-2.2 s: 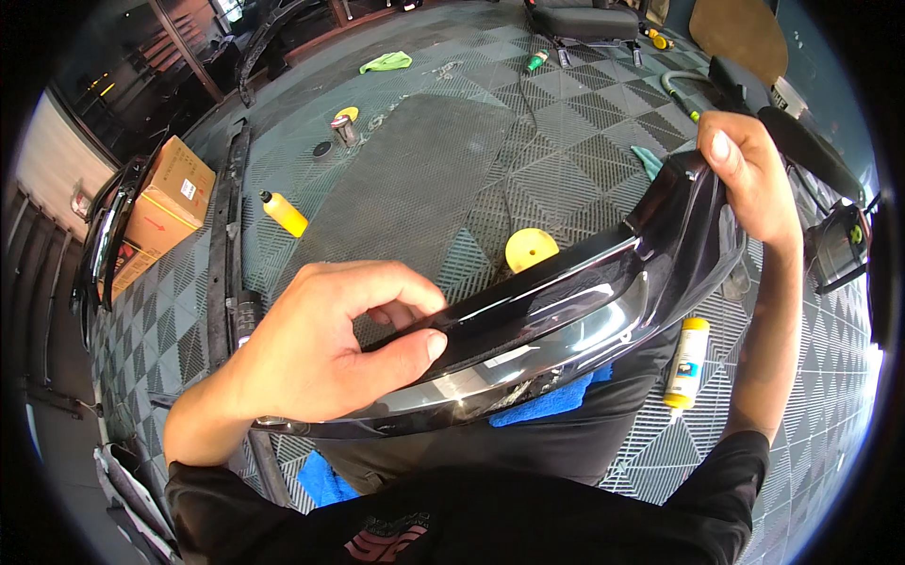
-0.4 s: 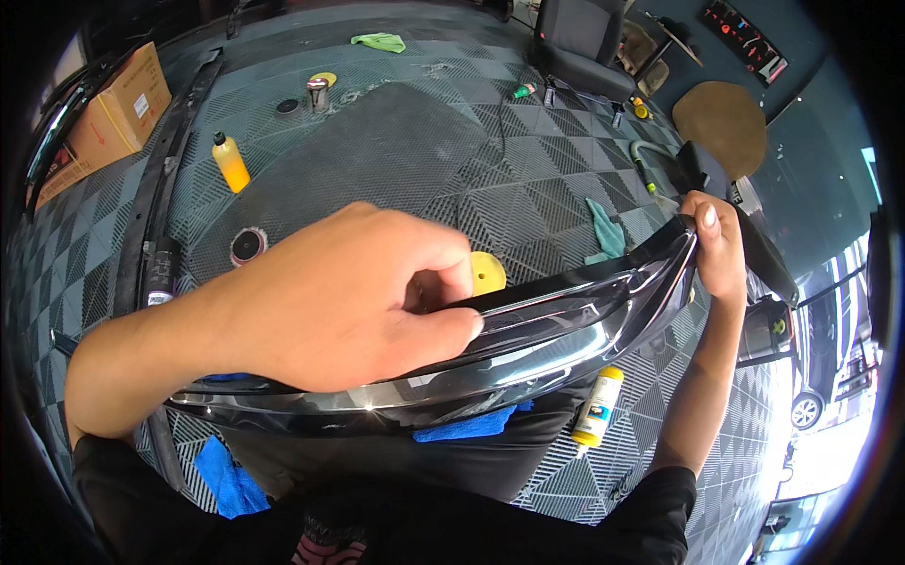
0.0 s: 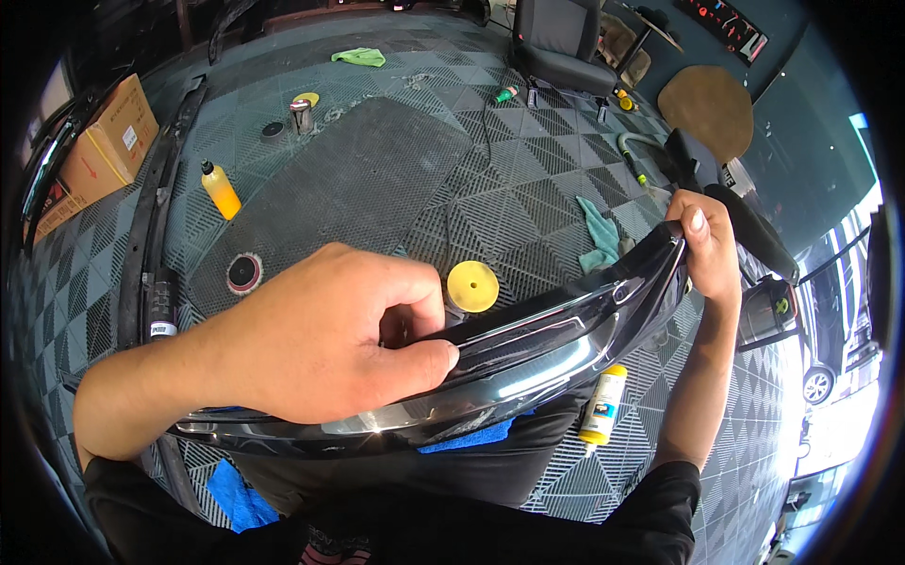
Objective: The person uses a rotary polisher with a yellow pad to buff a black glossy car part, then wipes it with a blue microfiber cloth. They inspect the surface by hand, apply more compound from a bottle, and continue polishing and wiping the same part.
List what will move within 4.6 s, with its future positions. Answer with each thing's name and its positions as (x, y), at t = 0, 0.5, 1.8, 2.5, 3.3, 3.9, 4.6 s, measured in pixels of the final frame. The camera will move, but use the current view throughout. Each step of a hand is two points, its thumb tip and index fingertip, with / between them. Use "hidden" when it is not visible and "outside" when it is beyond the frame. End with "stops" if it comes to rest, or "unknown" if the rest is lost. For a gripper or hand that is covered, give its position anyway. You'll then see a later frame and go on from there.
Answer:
glossy black car bumper part: (488, 370) (496, 370) (505, 373) stops
left hand: (446, 358)/(418, 345) (453, 364)/(418, 354) (432, 363)/(395, 357) stops

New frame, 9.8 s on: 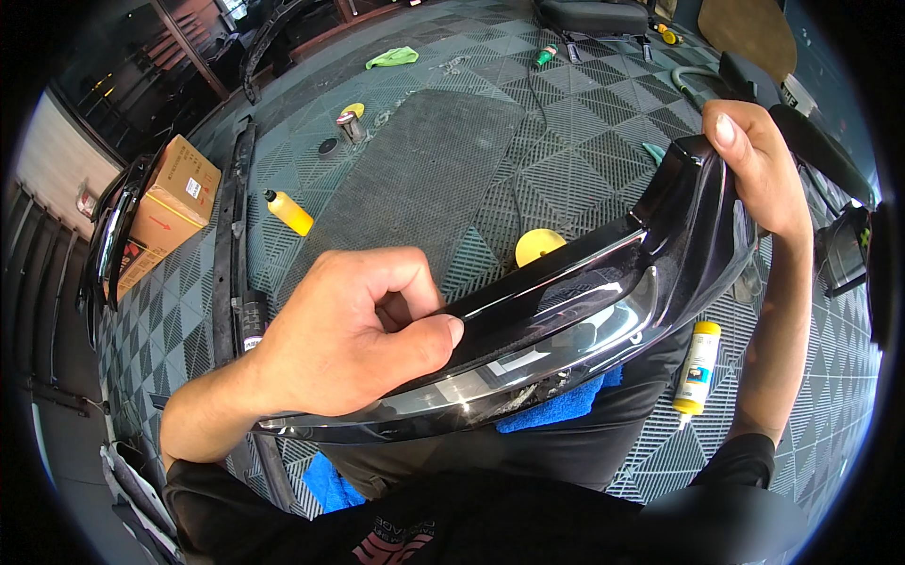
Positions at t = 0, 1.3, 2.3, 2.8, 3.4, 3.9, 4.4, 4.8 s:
glossy black car bumper part: (532, 336) (534, 338) (536, 338) (514, 343) (475, 351) (468, 344) (467, 341) (462, 334)
left hand: (447, 332)/(408, 334) (451, 331)/(416, 335) (452, 330)/(416, 335) (443, 363)/(440, 328) (439, 356)/(457, 325) (432, 361)/(444, 334) (433, 363)/(440, 331) (439, 366)/(438, 331)
right hand: (708, 120)/(723, 152) (709, 120)/(720, 155) (709, 121)/(721, 156) (703, 112)/(714, 126) (510, 318)/(517, 303) (503, 313)/(510, 301) (501, 312)/(506, 303) (502, 318)/(500, 323)

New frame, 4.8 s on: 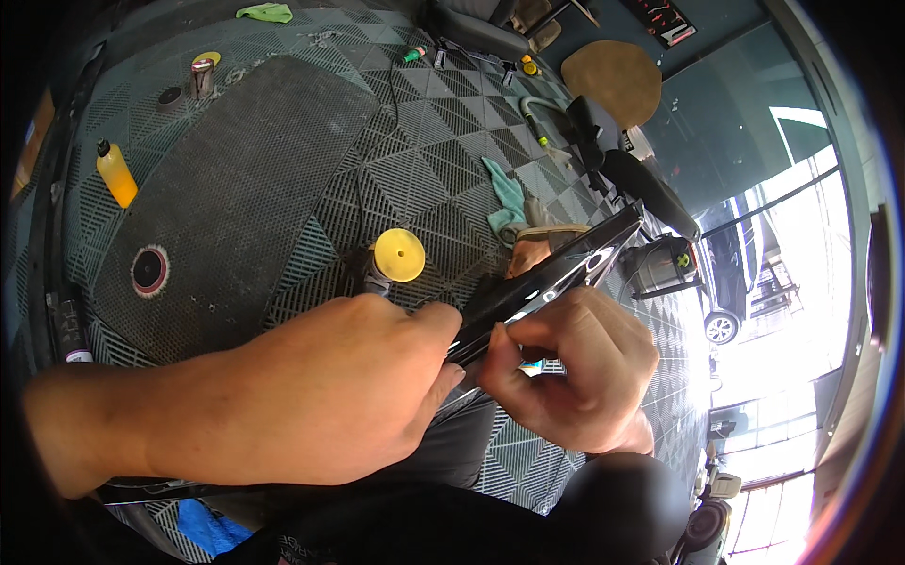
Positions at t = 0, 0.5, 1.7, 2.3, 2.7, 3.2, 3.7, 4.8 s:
glossy black car bumper part: (471, 353) (470, 355) (482, 356) (492, 361) (486, 359) (483, 367) (454, 375) (377, 422)
left hand: (447, 389)/(424, 352) (434, 377)/(420, 343) (473, 332)/(419, 336) (481, 332)/(415, 346) (469, 343)/(418, 342) (458, 362)/(439, 340) (381, 408)/(372, 369) (318, 442)/(305, 400)
right hand: (508, 335)/(531, 340) (513, 330)/(537, 336) (513, 318)/(528, 255) (515, 330)/(537, 266) (517, 329)/(536, 261) (518, 330)/(537, 269) (512, 326)/(535, 265) (451, 357)/(509, 269)

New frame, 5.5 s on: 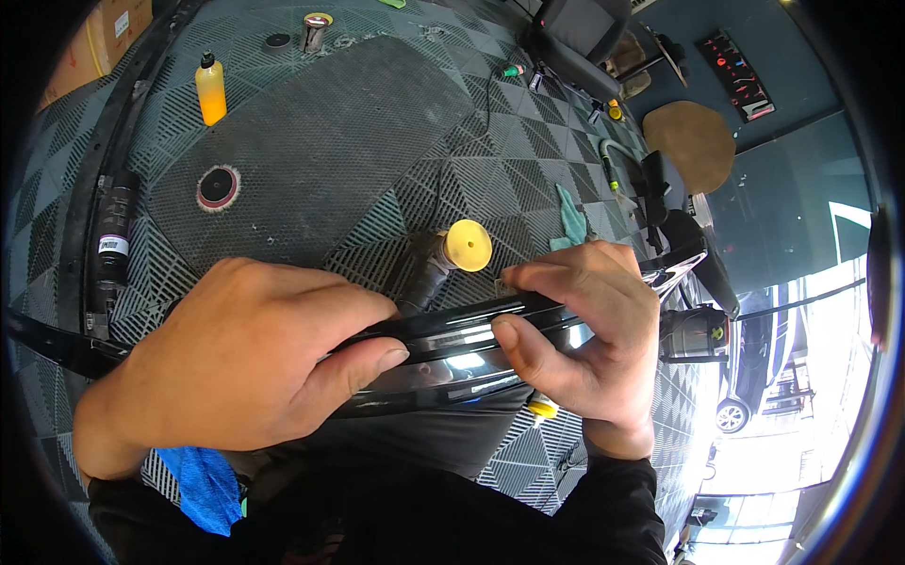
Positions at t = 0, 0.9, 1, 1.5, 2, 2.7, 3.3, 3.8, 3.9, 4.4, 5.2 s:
glossy black car bumper part: (452, 360) (451, 362) (452, 362) (469, 352) (463, 356) (452, 358) (516, 305) (483, 259) (485, 256) (476, 274) (501, 266)
rotary polisher with yellow pad: (430, 268) (430, 268) (430, 268) (430, 268) (430, 268) (430, 268) hidden hidden hidden hidden (506, 388)
left hand: (393, 363)/(384, 326) (398, 353)/(365, 324) (400, 350)/(367, 323) (457, 317)/(388, 320) (455, 302)/(385, 316) (429, 344)/(394, 318) (418, 301)/(374, 271) (381, 276)/(350, 217) (387, 277)/(358, 224) (404, 280)/(346, 243) (411, 263)/(372, 234)
right hand: (504, 329)/(530, 284) (512, 332)/(544, 279) (512, 330)/(543, 277) (510, 328)/(541, 270) (514, 324)/(543, 269) (514, 327)/(542, 268) (668, 363)/(677, 339) (509, 331)/(504, 319) (475, 297)/(475, 287) (412, 257)/(402, 249) (521, 410)/(474, 373)

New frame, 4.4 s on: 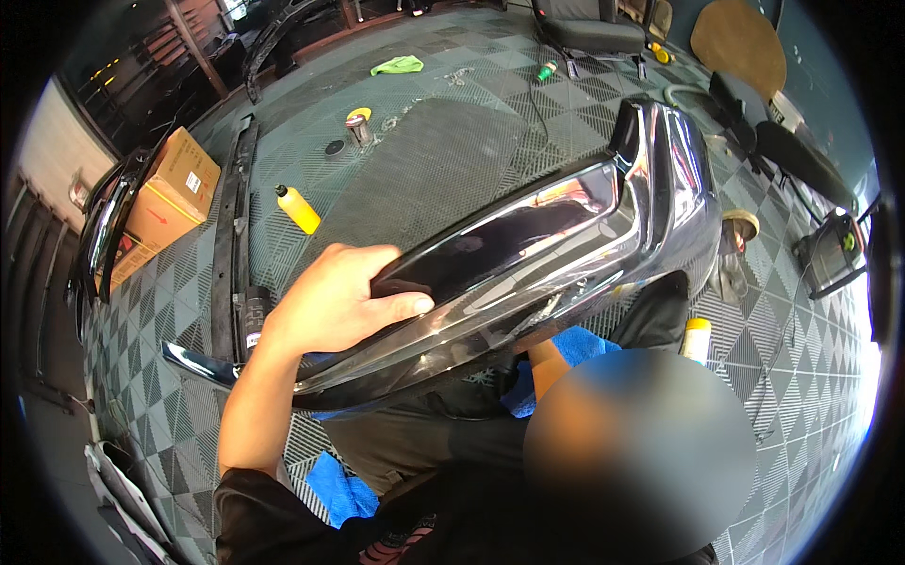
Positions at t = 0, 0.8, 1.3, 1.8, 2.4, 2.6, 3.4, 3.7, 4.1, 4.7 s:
glossy black car bumper part: (495, 282) (525, 268) (548, 263) (575, 293) (564, 273) (537, 267) (548, 265) (525, 284) (507, 301) (505, 301)
rotary polisher with yellow pad: hidden (608, 381) (800, 450) (788, 431) (807, 420) (810, 428) (800, 415) (795, 398) (770, 344) (735, 306)
left hand: (428, 305)/(386, 291) (438, 290)/(408, 279) (427, 289)/(390, 280) (473, 305)/(426, 295) (445, 285)/(410, 275) (422, 282)/(387, 276) (427, 283)/(380, 283) (452, 281)/(423, 278) (464, 297)/(419, 291) (457, 300)/(419, 295)
right hand: (514, 283)/(506, 279) (627, 401)/(583, 374) (772, 517)/(800, 389) (782, 482)/(784, 385) unknown

